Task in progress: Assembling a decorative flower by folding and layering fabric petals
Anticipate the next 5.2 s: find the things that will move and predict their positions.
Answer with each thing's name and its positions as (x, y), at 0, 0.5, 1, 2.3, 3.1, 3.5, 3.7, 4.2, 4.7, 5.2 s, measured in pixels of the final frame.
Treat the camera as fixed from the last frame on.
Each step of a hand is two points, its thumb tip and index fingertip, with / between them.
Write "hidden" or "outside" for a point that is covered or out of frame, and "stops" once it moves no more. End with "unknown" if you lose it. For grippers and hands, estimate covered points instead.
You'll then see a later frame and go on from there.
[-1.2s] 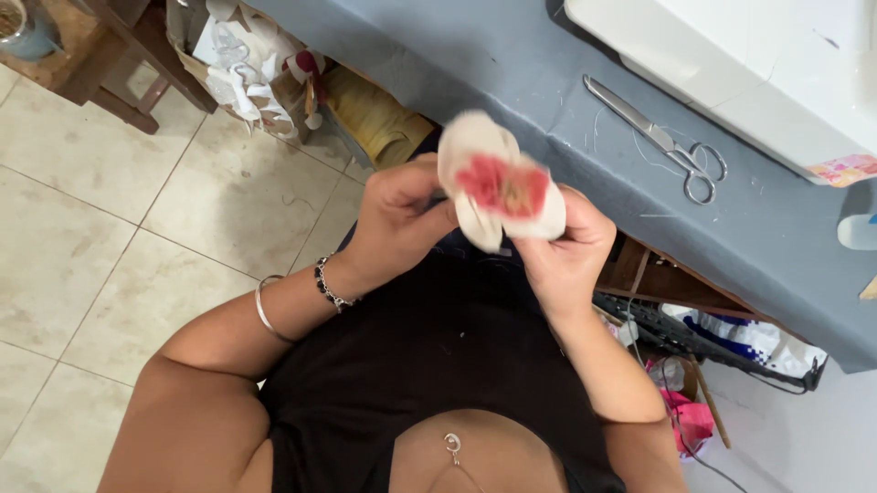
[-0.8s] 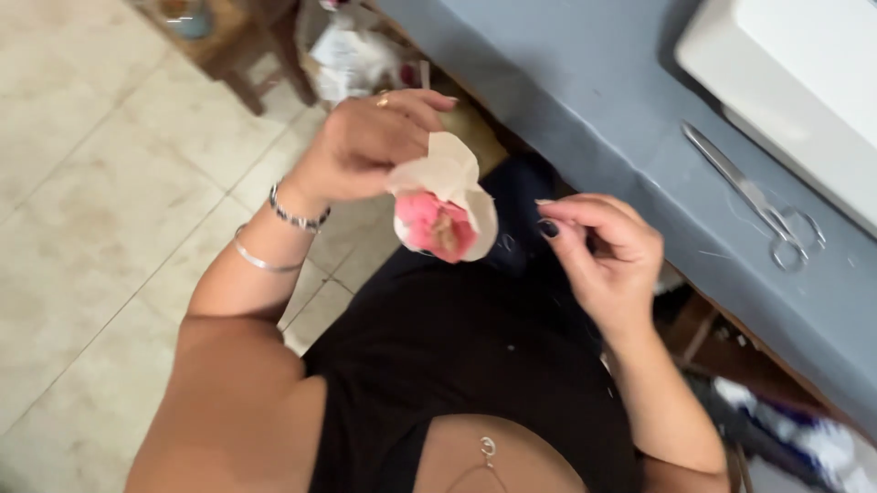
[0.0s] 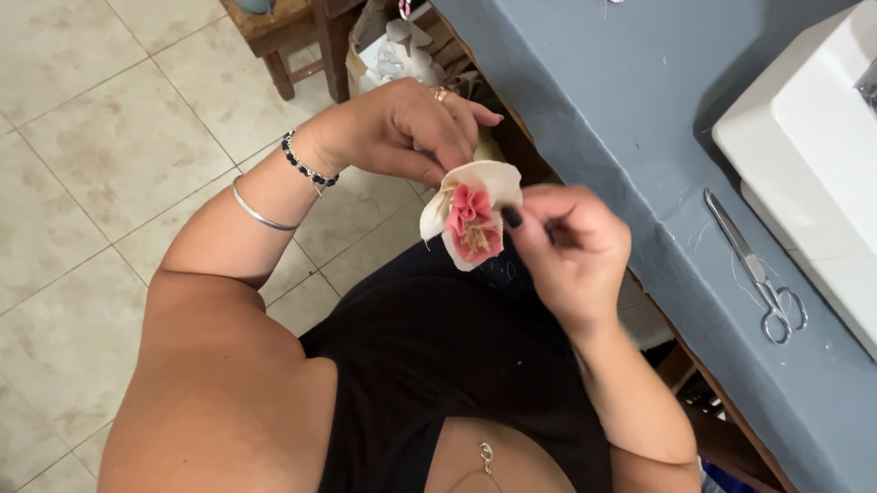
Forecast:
cream and pink fabric flower on a stick: (473, 216) (480, 214) (483, 232) (322, 127) (366, 161) (368, 168) (362, 171) (363, 176) (364, 162) (331, 75)
strip of white fabric petals: hidden hidden hidden hidden hidden hidden (409, 51) (413, 52) (413, 16) (431, 81)
left hand: (448, 187)/(463, 186) (458, 184)/(474, 183) (460, 208)/(474, 203) (327, 145)/(327, 138) (362, 174)/(365, 171) (366, 180)/(369, 176) (361, 183)/(364, 177) (360, 185)/(364, 184) (360, 172)/(363, 172) (344, 86)/(337, 70)
right hand: (514, 217)/(522, 214) (510, 217)/(525, 208) (522, 216)/(542, 165) (441, 154)/(431, 148) (419, 86)/(415, 74) (410, 72)/(409, 69) (408, 61)/(409, 60) (402, 68)/(404, 75) outside (481, 94)/(474, 86)

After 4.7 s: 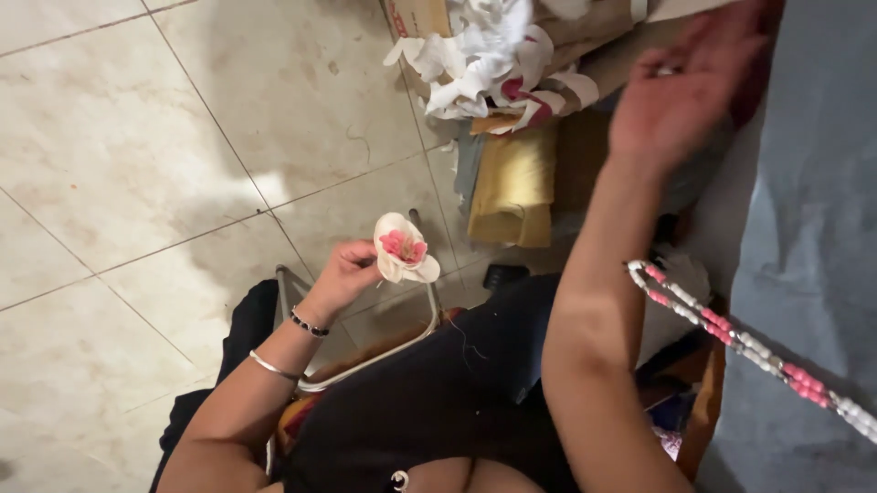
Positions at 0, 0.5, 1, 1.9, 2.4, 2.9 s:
cream and pink fabric flower on a stick: (403, 249) (424, 213) (490, 182) (574, 423) (516, 323) (474, 251)
strip of white fabric petals: (575, 8) (549, 167) (542, 340) (560, 466) (492, 358) (519, 424)
left hand: (394, 268)/(397, 265) (440, 246)/(437, 206) (492, 198)/(495, 175) (576, 427)/(581, 409) unknown
right hand: (753, 46)/(753, 9) (609, 244)/(606, 218) (566, 455)/(562, 459) outside outside outside

